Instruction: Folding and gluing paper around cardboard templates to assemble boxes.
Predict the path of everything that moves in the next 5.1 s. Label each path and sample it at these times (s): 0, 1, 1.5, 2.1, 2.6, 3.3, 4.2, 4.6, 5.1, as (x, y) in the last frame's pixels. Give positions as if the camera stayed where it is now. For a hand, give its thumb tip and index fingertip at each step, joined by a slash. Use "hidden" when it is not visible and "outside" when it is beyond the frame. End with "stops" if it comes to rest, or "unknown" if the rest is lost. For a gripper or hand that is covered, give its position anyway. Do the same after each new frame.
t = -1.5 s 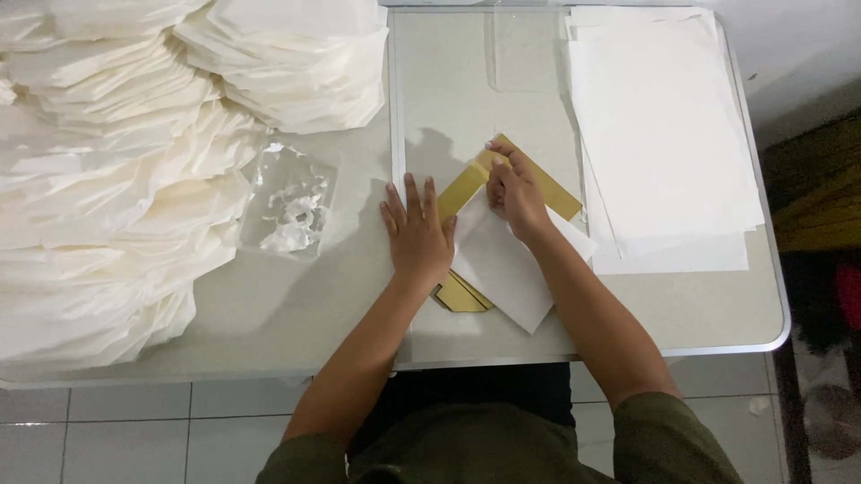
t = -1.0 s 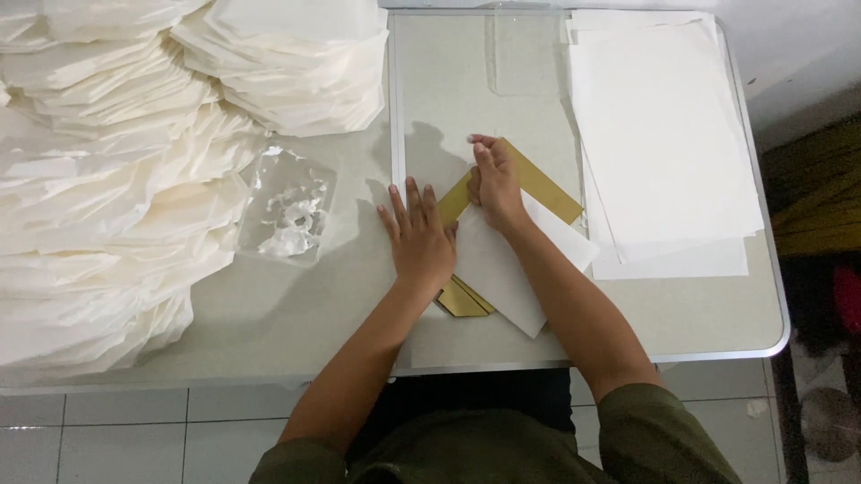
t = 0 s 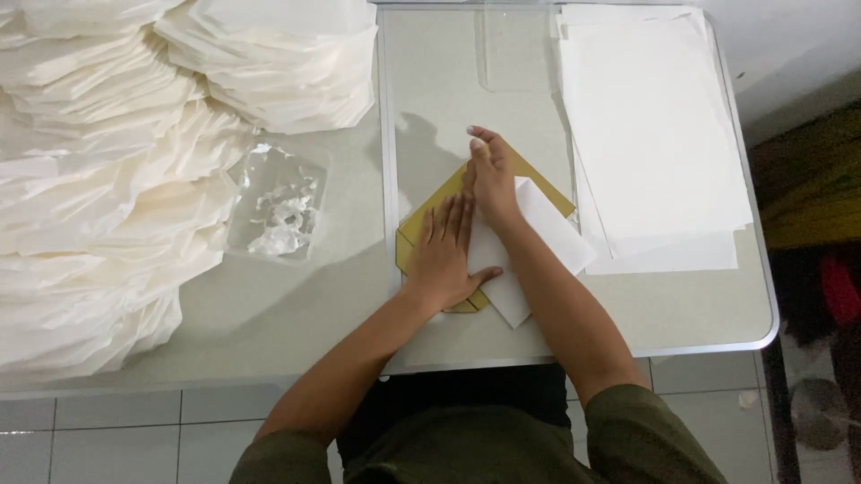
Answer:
folded white paper bag: (522, 251) (500, 253) (465, 238) (446, 196) (455, 166) (460, 168) (459, 154) (461, 159) (471, 160)
left hand: (505, 271)/(471, 203) (464, 234)/(453, 199) (421, 197)/(419, 195) (452, 251)/(457, 251) (455, 224)/(457, 228) (444, 215)/(452, 207) (385, 182)/(382, 178) (397, 185)/(381, 165) (408, 188)/(398, 185)
right hand: (479, 141)/(471, 131) (504, 204)/(503, 124) (490, 190)/(496, 123) (497, 196)/(515, 170) (488, 217)/(507, 159) (499, 203)/(529, 162) (505, 188)/(584, 142) (531, 183)/(596, 144) (542, 179)/(604, 143)

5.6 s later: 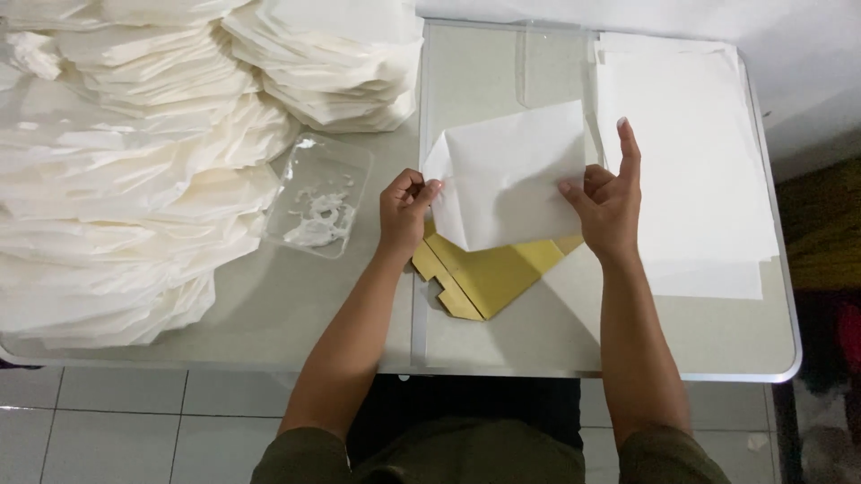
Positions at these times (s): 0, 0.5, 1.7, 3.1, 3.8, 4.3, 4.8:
folded white paper bag: (509, 176) (472, 115) (303, 30) hidden hidden hidden hidden
yellow cardboard template: (495, 263) (495, 263) (468, 248) (474, 199) stops
flat white paper sheet: (686, 151) (686, 151) (686, 151) (685, 161) (662, 231) (696, 162) (699, 168)
left hand: (438, 182)/(429, 197) (406, 169)/(406, 182) (441, 186)/(448, 191) (446, 206)/(430, 175) (446, 203)/(413, 166) (440, 198)/(415, 172) (446, 209)/(410, 153)
right hand: (572, 189)/(624, 134) (483, 189)/(564, 154) (307, 45)/outside (644, 256)/(669, 226) (614, 311)/(623, 293) (750, 227)/(795, 211) (672, 230)/(732, 199)

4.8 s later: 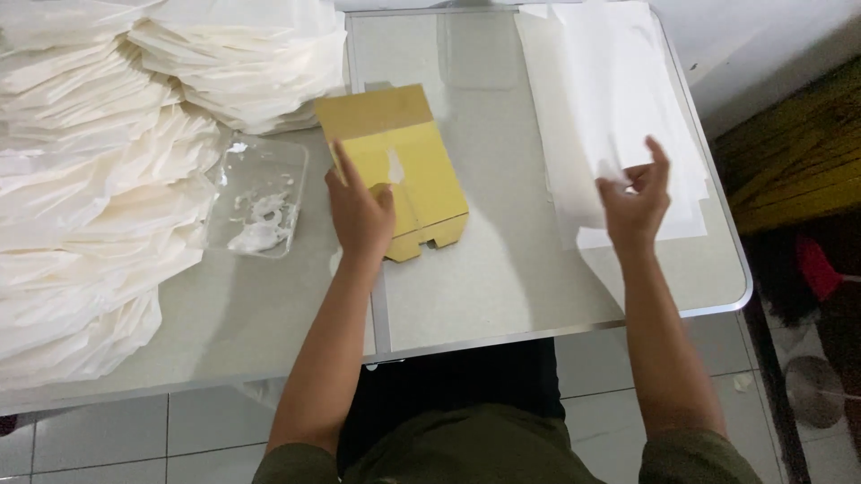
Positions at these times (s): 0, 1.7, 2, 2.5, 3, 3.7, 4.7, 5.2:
yellow cardboard template: (394, 171) (391, 132) (391, 132) (391, 132) (391, 132) (391, 132) (406, 130) (419, 127)
flat white paper sheet: (626, 121) (794, 68) (529, 185) (474, 221) (463, 231) (465, 228) (473, 230) (475, 233)
left hand: (386, 194)/(337, 142) (551, 235)/(557, 196) (486, 174)/(499, 158) (375, 160)/(384, 137) (363, 215)/(361, 162) (355, 266)/(349, 216) (369, 176)/(342, 151) (393, 140)/(358, 114)
right hand: (606, 181)/(651, 141) (723, 135)/(754, 123) (531, 289)/(494, 288) (486, 332)/(463, 322) (475, 265)/(488, 213) (462, 229)/(490, 162) (473, 238)/(489, 167) (472, 239)/(489, 167)

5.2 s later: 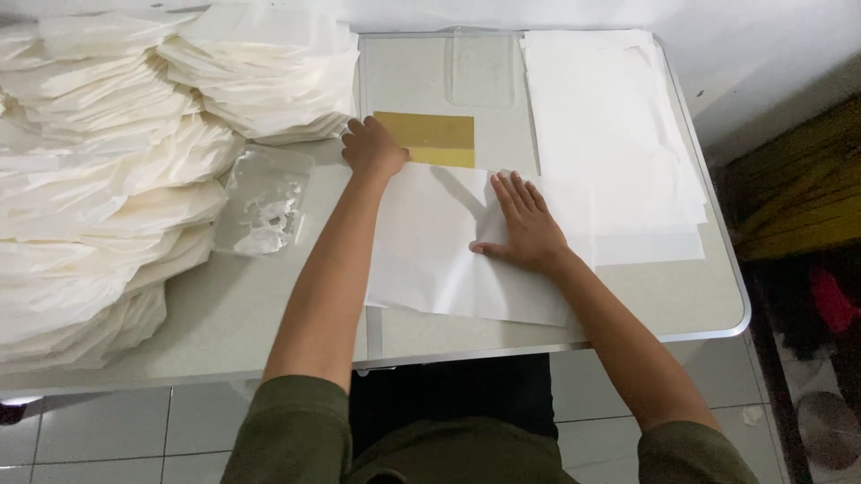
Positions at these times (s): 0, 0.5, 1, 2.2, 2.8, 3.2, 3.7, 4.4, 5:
yellow cardboard template: (425, 140) (436, 137) (335, 81) (417, 242) (425, 233) (424, 231) (426, 221) (430, 208) (430, 208)
flat white paper sheet: (474, 243) (475, 241) (472, 239) (484, 253) (474, 252) (446, 297) stops
left hand: (400, 152)/(368, 126) (414, 156)/(371, 118) (308, 29)/outside (383, 201)/(360, 179) (383, 225)/(380, 190) (380, 255)/(375, 206) (387, 261)/(373, 214) (395, 263)/(382, 212) (392, 258)/(382, 213)
right hand: (471, 249)/(490, 181) (472, 249)/(488, 182) (471, 248)/(486, 182) (570, 170)/(583, 132) (469, 238)/(480, 194) (456, 297)/(455, 230) (454, 309)/(450, 237) (466, 290)/(460, 228) (467, 291)/(461, 233)

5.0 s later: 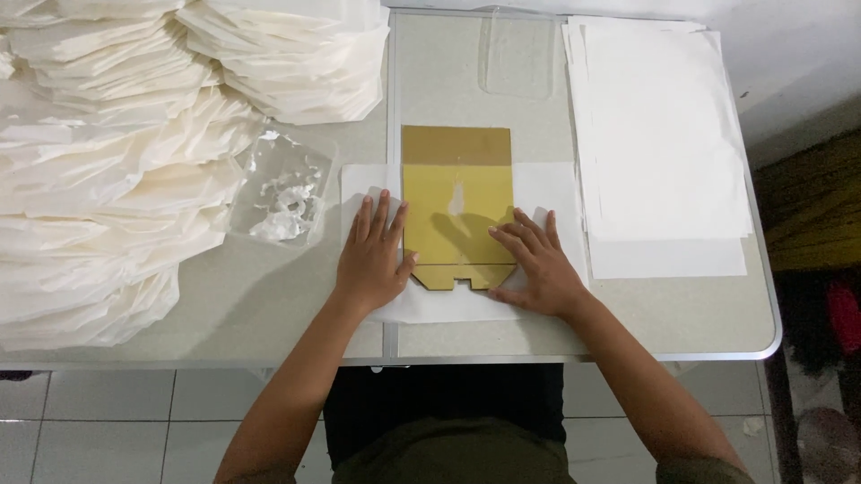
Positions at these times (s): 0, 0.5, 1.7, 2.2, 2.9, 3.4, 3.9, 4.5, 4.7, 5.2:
yellow cardboard template: (459, 207) (457, 206) (457, 205) (457, 205) (457, 205) (457, 206) (458, 205) (456, 207) (457, 192) (456, 183)
left hand: (413, 255)/(404, 206) (413, 255)/(407, 207) (414, 254)/(404, 206) (415, 255)/(405, 207) (416, 254)/(406, 207) (424, 262)/(404, 208) (435, 275)/(401, 205) stops
right hand: (488, 294)/(486, 233) (487, 292)/(485, 232) (487, 290)/(485, 232) (490, 291)/(490, 231) (488, 290)/(488, 232) (488, 292)/(488, 231) (517, 273)/(508, 222) (533, 175)/(541, 142) (528, 120)/(560, 65) (485, 226)/(491, 176)

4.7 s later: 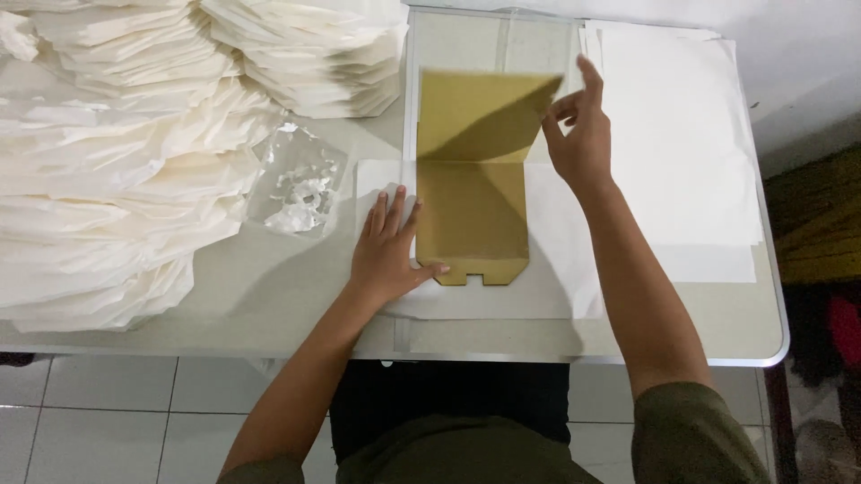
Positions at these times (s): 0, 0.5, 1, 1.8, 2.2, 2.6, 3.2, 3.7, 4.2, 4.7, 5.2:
left hand: (448, 267)/(419, 199) (446, 268)/(419, 201) (443, 267)/(418, 201) (423, 308)/(405, 239) (456, 264)/(428, 199) (455, 272)/(432, 200) (455, 274)/(438, 202) (456, 265)/(437, 201) stops
right hand: (546, 119)/(581, 65) (497, 224)/(505, 174) (496, 224)/(501, 182) (493, 226)/(497, 185) (497, 226)/(515, 179) (500, 227)/(514, 179) (503, 225)/(513, 181) stops

